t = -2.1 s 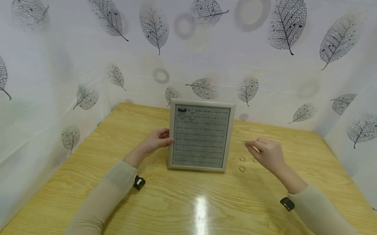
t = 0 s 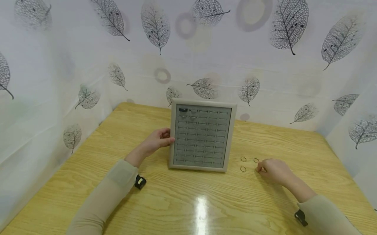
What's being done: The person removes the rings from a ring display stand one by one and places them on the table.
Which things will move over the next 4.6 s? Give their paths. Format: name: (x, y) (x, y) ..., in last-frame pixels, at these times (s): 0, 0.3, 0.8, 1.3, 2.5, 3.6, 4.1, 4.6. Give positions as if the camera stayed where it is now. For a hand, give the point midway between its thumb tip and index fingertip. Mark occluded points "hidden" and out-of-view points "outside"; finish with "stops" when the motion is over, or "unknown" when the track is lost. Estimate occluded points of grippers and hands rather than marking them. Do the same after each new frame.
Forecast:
right hand: (259, 173) (257, 166) (247, 149) (230, 135) (196, 111) (193, 111) (194, 111) (196, 114)

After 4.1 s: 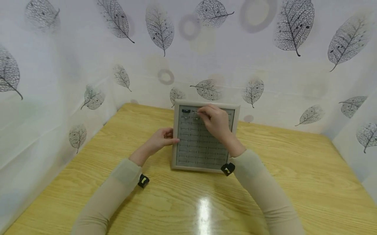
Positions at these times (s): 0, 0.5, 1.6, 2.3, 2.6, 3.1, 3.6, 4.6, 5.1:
silver ring: (196, 113) (198, 114) (218, 134) (240, 150) (244, 163) (246, 179) (247, 183) stops
right hand: (197, 112) (198, 115) (218, 136) (241, 153) (245, 167) (248, 183) (249, 187) (241, 169) (224, 153)

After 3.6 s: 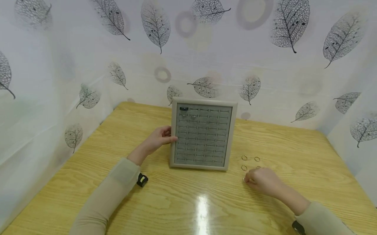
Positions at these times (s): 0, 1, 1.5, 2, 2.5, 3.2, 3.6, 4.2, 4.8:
silver ring: (194, 117) (194, 117) (194, 117) (194, 117) (193, 117) (192, 116) (193, 117) (211, 123) (241, 145)
right hand: (246, 183) (239, 166) (222, 150) (204, 131) (194, 116) (193, 116) (194, 118) (213, 127) (242, 149)

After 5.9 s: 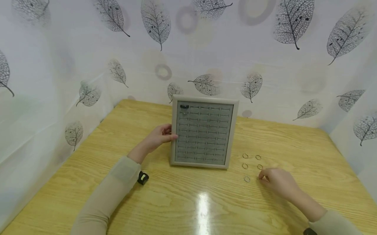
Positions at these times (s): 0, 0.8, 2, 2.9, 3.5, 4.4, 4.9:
right hand: (260, 181) (261, 184) (241, 151) (194, 116) (183, 107) stops

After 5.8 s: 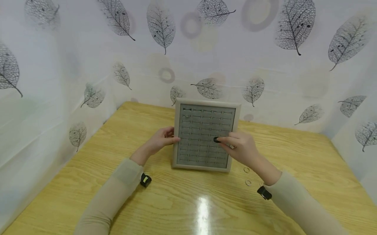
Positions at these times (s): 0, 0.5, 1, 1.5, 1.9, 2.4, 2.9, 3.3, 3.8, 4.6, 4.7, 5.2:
thick black ring: (217, 140) (242, 164) (250, 189) (252, 195) stops
right hand: (217, 141) (242, 168) (249, 192) (252, 201) (253, 202) (252, 195) (246, 164) (229, 148) (204, 133) (187, 116) stops

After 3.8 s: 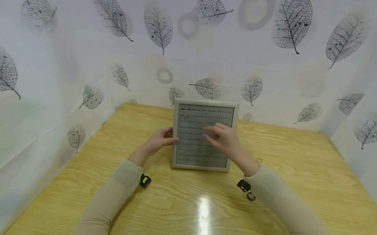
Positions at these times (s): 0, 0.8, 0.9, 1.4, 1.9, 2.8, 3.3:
thin silver ring: (186, 117) (186, 116) (185, 116) (185, 116) (193, 123) (253, 178) (266, 198)
right hand: (203, 133) (185, 116) (185, 116) (186, 117) (194, 125) (257, 184) (267, 202)

